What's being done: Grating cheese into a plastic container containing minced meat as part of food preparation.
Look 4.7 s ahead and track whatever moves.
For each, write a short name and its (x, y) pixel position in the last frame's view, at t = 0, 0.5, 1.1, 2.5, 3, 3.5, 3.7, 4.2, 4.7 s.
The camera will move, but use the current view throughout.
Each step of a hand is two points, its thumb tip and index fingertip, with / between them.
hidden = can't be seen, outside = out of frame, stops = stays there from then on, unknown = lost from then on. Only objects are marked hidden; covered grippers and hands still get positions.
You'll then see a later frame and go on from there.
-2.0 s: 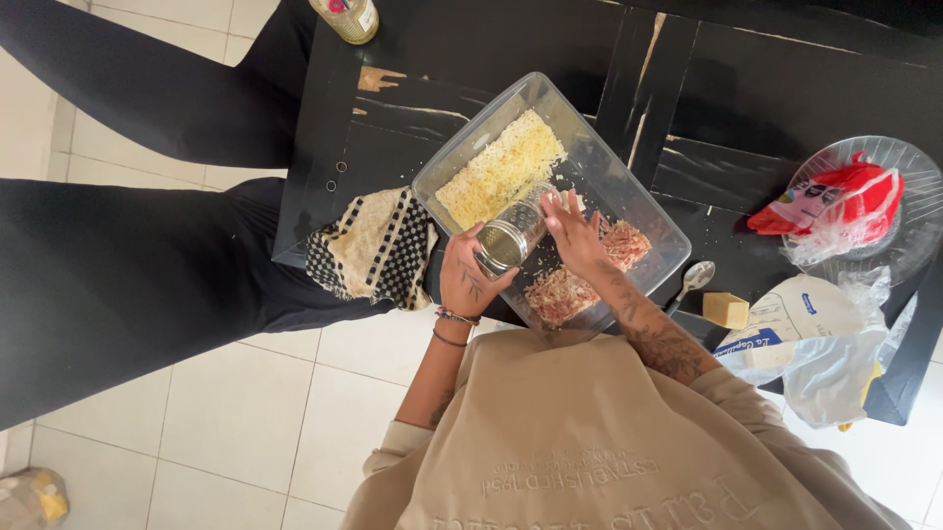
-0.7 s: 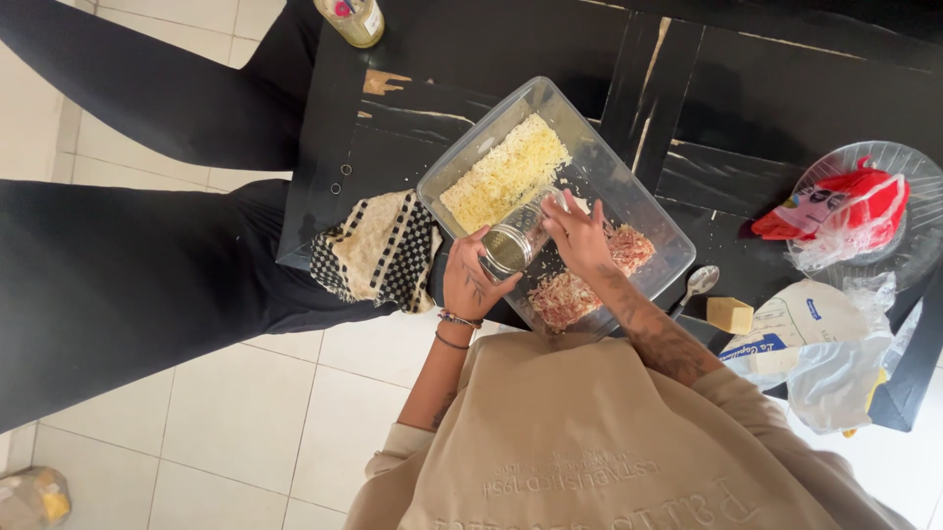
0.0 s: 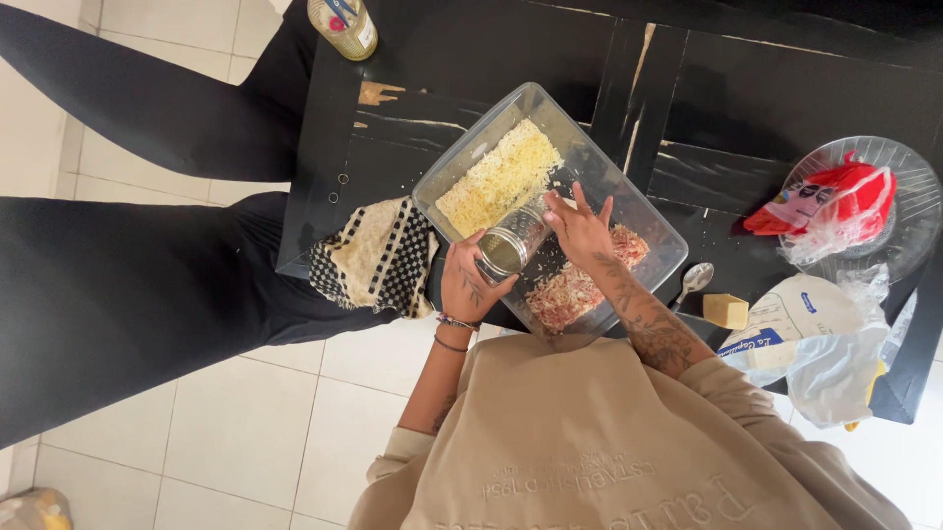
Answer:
right hand: (549, 215)/(546, 195) (540, 223)/(532, 204) (576, 190)/(562, 200) (556, 216)/(561, 195) (542, 216)/(551, 196) (552, 206)/(562, 189) (568, 202)/(576, 191) (542, 224)/(551, 204) (549, 210)/(560, 195)

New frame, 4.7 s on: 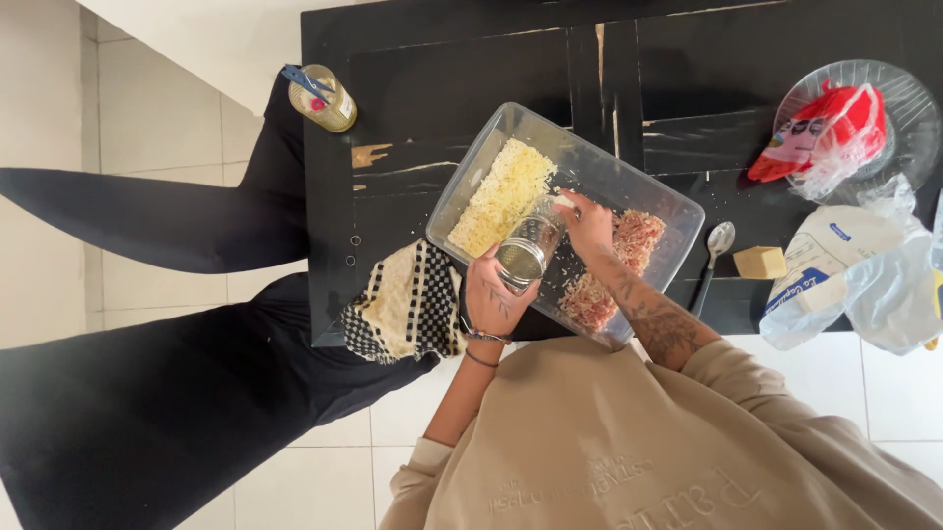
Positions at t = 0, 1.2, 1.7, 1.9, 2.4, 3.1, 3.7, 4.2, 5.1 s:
small piece of white cheese: (563, 202) (577, 209) (564, 215) (566, 215) (570, 215) (576, 216) (564, 214) (567, 202) (566, 213)
right hand: (554, 210)/(560, 193) (575, 219)/(573, 200) (583, 242)/(559, 216) (587, 240)/(561, 213) (589, 228)/(569, 205) (582, 220)/(578, 201) (559, 225)/(562, 204) (561, 210)/(567, 191) (563, 222)/(566, 203)

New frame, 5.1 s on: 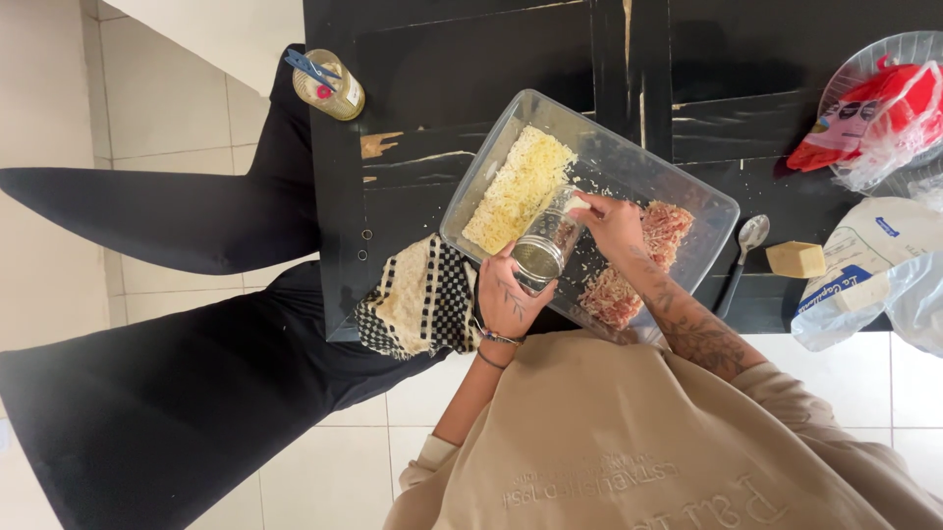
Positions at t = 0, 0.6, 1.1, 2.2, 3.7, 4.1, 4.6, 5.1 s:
right hand: (573, 214)/(577, 194) (579, 197)/(592, 179) (574, 220)/(576, 201) (596, 199)/(592, 201) (576, 196)/(584, 190) (587, 197)/(590, 181) (572, 205)/(569, 187) (585, 199)/(586, 182)

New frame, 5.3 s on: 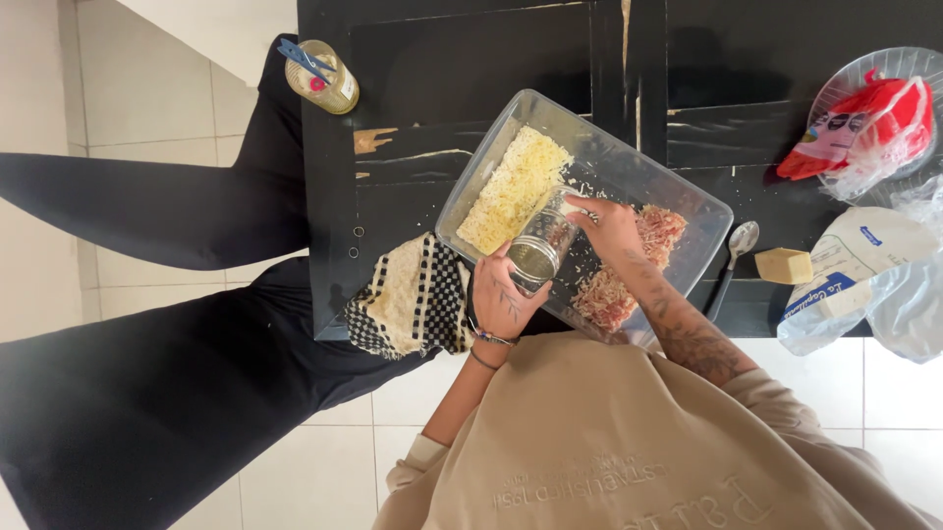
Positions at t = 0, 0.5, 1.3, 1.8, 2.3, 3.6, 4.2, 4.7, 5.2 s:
small piece of white cheese: (570, 206) (581, 190) (570, 198) (589, 194) (572, 209) (578, 209) (584, 224) (572, 219) hidden
right hand: (567, 216)/(567, 197) (577, 194)/(582, 178) (568, 203)/(571, 187) (603, 187)/(599, 169) (578, 213)/(575, 206) (587, 220)/(575, 200) (592, 215)/(586, 197) (572, 231)/(563, 208) (569, 228)/(567, 201)

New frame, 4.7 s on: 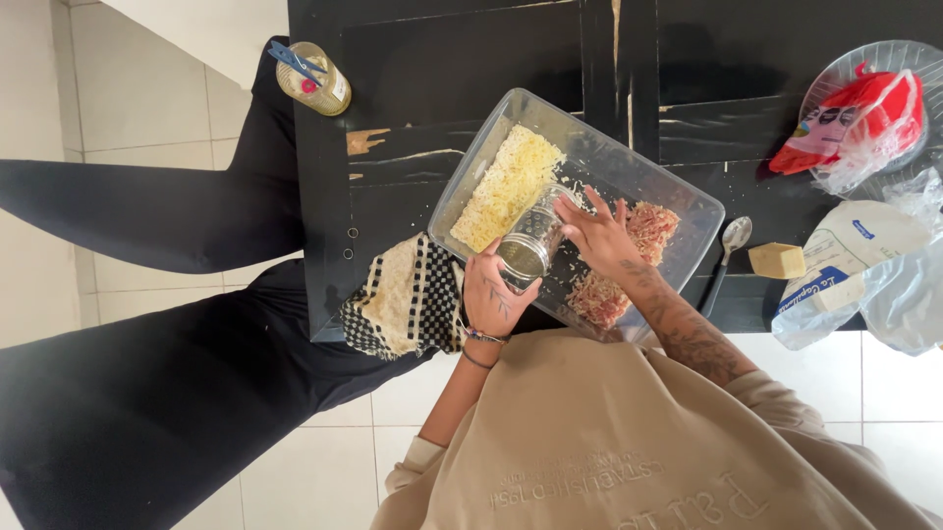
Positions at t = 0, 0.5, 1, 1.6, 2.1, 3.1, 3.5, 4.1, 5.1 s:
small piece of white cheese: (564, 216) hidden hidden hidden hidden (580, 227) stops
right hand: (565, 228)/(556, 205) (562, 225)/(560, 199) (569, 222)/(574, 190) (565, 213)/(558, 198) (564, 211)/(556, 199) (591, 199)/(568, 200) (580, 194)/(569, 185) (580, 214)/(579, 191) (580, 175)/(572, 174)

